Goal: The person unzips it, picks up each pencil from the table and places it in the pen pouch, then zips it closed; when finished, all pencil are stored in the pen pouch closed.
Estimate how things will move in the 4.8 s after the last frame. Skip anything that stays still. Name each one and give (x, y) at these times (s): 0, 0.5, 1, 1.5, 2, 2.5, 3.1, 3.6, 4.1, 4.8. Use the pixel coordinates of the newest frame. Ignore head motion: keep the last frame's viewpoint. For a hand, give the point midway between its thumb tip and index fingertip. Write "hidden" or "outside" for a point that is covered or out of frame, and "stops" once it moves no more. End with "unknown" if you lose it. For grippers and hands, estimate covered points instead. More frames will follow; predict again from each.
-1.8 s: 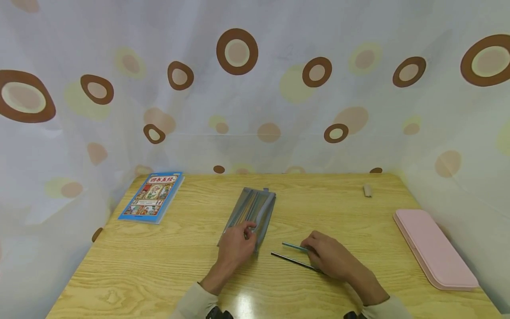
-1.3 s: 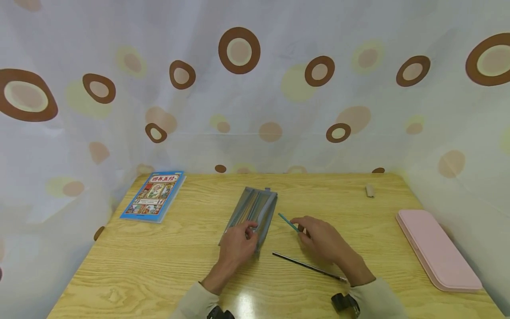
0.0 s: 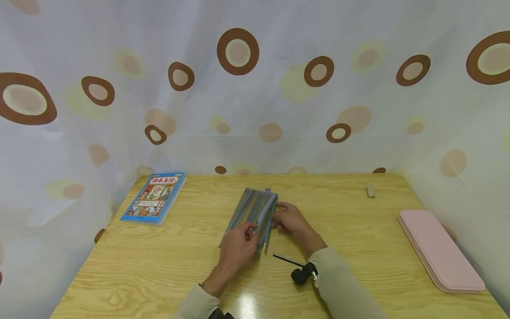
black pencil: (306, 267) (306, 267) (306, 267) (306, 267) (306, 267) (308, 268) (308, 265) (309, 265) (307, 258) (305, 241)
right hand: (278, 207) (275, 206) (283, 214) (296, 227) (302, 250) (306, 257) (306, 256) (307, 258) (308, 253) (304, 226)

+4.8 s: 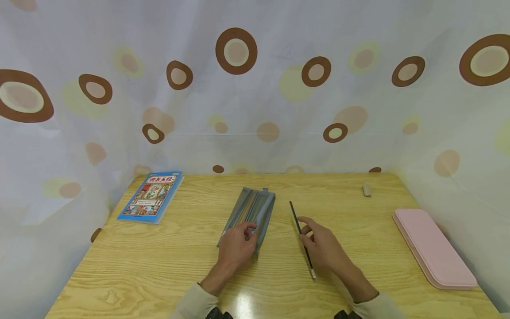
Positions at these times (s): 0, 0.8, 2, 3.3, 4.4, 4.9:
gray mesh pen pouch: (249, 218) (250, 218) (249, 219) (263, 220) (274, 222) (277, 219)
black pencil: (302, 239) (275, 229) hidden hidden hidden hidden
left hand: (262, 228) (262, 228) (261, 227) (266, 228) (258, 240) (254, 228)
right hand: (302, 225) (281, 213) (270, 210) (304, 209) (314, 215) (317, 213)

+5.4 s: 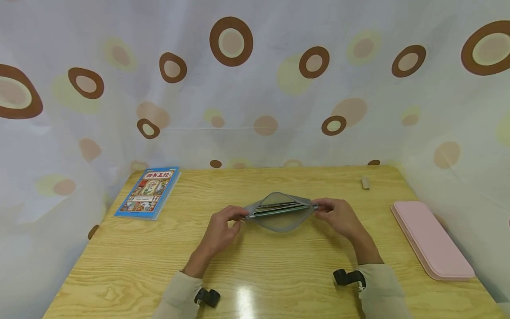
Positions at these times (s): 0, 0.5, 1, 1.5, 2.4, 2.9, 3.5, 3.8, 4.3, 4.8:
left hand: (251, 215) (250, 213) (245, 205) (248, 209) (248, 210) (249, 210) (249, 211) (249, 212) (246, 210) (240, 208)
right hand: (316, 206) (315, 208) (319, 205) (318, 204) (256, 221) (251, 221) (253, 217) (256, 212) (272, 207) (307, 204)

